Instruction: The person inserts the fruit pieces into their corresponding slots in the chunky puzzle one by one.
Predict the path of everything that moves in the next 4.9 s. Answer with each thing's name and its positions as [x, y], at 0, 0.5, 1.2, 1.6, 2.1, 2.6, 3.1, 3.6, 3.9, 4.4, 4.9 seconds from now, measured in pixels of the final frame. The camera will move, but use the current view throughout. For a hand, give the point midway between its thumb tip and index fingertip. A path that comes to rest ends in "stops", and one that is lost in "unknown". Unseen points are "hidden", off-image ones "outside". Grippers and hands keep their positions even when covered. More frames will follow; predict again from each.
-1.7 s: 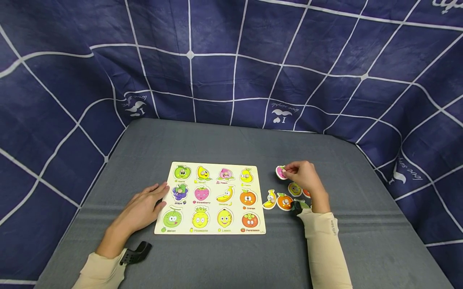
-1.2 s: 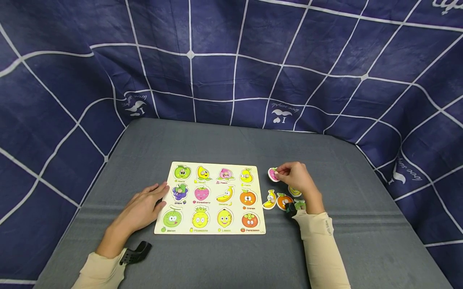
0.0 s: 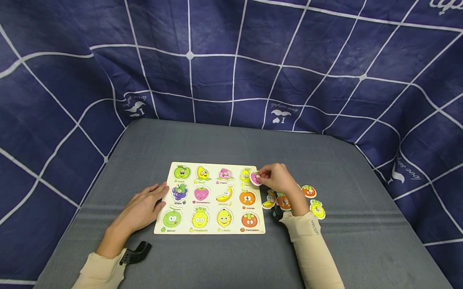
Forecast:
pink strawberry puzzle piece: [255, 178] [245, 182] [235, 181] [226, 182] [216, 187] [209, 191] [202, 193] stops
right hand: [255, 180] [245, 183] [234, 183] [225, 184] [214, 189] [207, 192] [200, 195] [197, 196] [197, 196] [198, 195] [206, 191]

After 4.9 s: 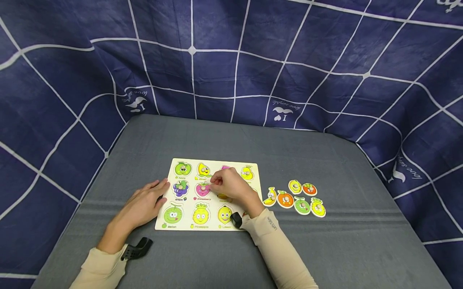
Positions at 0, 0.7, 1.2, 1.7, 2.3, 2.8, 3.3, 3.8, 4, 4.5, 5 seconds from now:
right hand: [207, 188] [221, 188] [233, 189] [246, 189] [259, 193] [271, 197] [272, 200] stops

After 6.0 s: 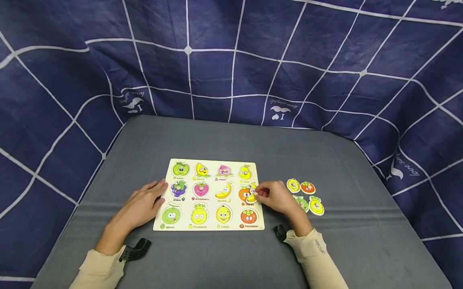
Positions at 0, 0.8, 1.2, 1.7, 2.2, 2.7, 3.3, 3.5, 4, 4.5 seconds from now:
yellow banana puzzle piece: [253, 195] [242, 195] [240, 194] [232, 193] [226, 194] stops
right hand: [254, 198] [242, 199] [239, 196] [232, 196] [228, 195] [224, 195] [224, 196] [225, 195] [234, 186] [248, 183]

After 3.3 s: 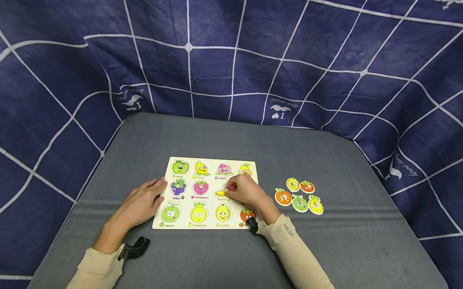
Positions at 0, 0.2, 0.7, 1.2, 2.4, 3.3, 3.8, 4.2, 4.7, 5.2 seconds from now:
orange fruit puzzle piece: [283, 197] [283, 197] [283, 197] [283, 197] [283, 197] [284, 197] [282, 197] [280, 196] [274, 195] [263, 194]
right hand: [224, 195] [224, 194] [234, 185] [247, 182] [280, 193] [283, 200] [282, 200] [280, 199] [275, 198] [263, 197]

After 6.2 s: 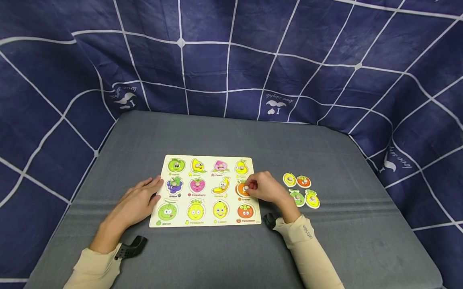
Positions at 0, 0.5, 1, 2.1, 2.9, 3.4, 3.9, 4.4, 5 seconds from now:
green melon puzzle piece: [297, 198] [297, 198] [297, 198] [297, 198] [297, 198] [297, 198] [296, 198] [296, 198] [286, 198]
right hand: [244, 191] [241, 191] [241, 191] [260, 191] [293, 195] [298, 201] [298, 200] [298, 200] [289, 200]

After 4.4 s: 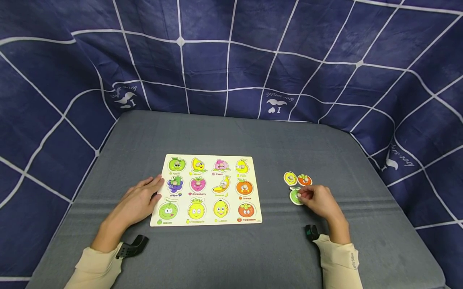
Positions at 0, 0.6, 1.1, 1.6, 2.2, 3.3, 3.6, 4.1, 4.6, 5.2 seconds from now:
green melon puzzle piece: [297, 197] [287, 197] [280, 198] [273, 199] [266, 201] [247, 205] [244, 205] [239, 204] [230, 205] [222, 205]
right hand: [299, 199] [290, 199] [282, 202] [275, 203] [267, 204] [249, 208] [245, 207] [239, 207] [230, 207] [223, 207]

